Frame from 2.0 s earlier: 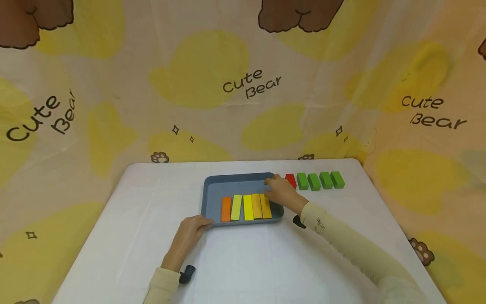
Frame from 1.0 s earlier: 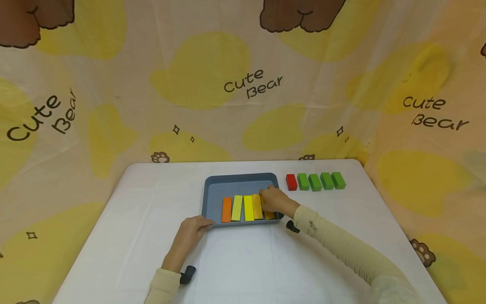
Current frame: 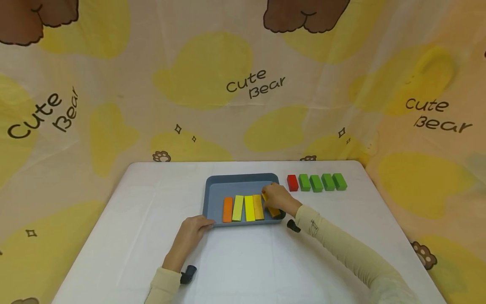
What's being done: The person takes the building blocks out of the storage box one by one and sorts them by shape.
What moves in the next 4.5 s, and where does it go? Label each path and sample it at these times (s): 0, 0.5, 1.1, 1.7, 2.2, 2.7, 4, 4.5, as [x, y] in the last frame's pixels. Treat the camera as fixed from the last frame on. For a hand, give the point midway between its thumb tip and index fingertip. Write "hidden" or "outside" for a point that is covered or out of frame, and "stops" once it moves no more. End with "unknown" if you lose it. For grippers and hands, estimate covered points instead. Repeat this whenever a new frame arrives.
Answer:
golden yellow flat block: [271, 206] [278, 193] [300, 201] [299, 205] [299, 206] hidden [299, 205] [299, 205]
right hand: [260, 201] [269, 187] [290, 194] [290, 200] [290, 196] [268, 190] [249, 203] [249, 204]

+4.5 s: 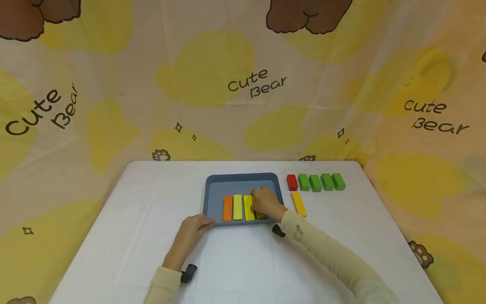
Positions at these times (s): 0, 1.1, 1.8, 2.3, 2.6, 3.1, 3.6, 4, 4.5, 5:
golden yellow flat block: [259, 208] [271, 196] [308, 195] [311, 204] stops
right hand: [249, 204] [263, 188] [299, 188] [302, 199] [302, 200] [302, 200] [298, 193] [273, 189] [245, 198] [241, 203]

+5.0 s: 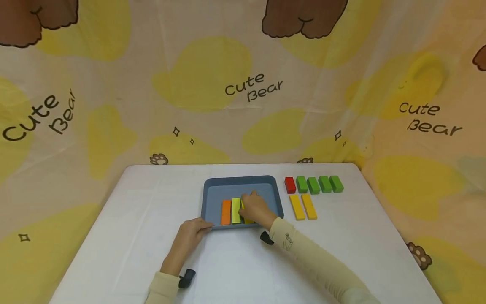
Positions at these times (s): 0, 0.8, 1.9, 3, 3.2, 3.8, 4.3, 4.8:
bright yellow flat block: [247, 211] [246, 211] [289, 194] [322, 207] stops
right hand: [239, 206] [239, 210] [281, 187] [313, 201] [313, 202] [312, 202] [312, 198] [278, 191]

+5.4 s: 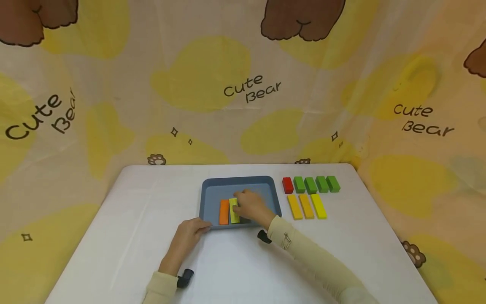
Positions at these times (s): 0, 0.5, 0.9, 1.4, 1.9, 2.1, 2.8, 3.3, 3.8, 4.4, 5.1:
pale yellow-green flat block: [234, 210] [233, 210] [232, 210] [231, 210] [234, 209] [240, 204] [295, 191] [326, 199] [331, 205] stops
right hand: [231, 202] [226, 208] [225, 209] [225, 210] [228, 208] [232, 202] [288, 189] [319, 196] [322, 202] [322, 202] [321, 195]

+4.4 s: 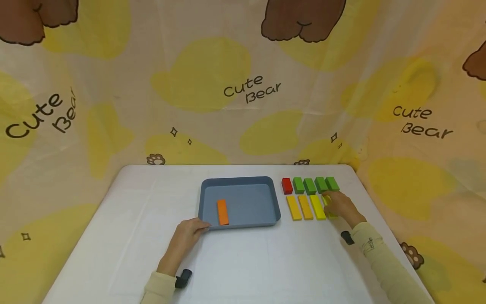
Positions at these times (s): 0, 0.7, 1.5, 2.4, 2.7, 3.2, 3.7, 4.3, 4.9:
orange flat block: [222, 212] [222, 212] [222, 212] [220, 212] [221, 211] [221, 212] [237, 196] [322, 192] [339, 204]
right hand: [322, 203] [320, 196] [242, 193] [212, 210] [215, 212] [216, 213] [230, 193] [312, 187] [330, 197]

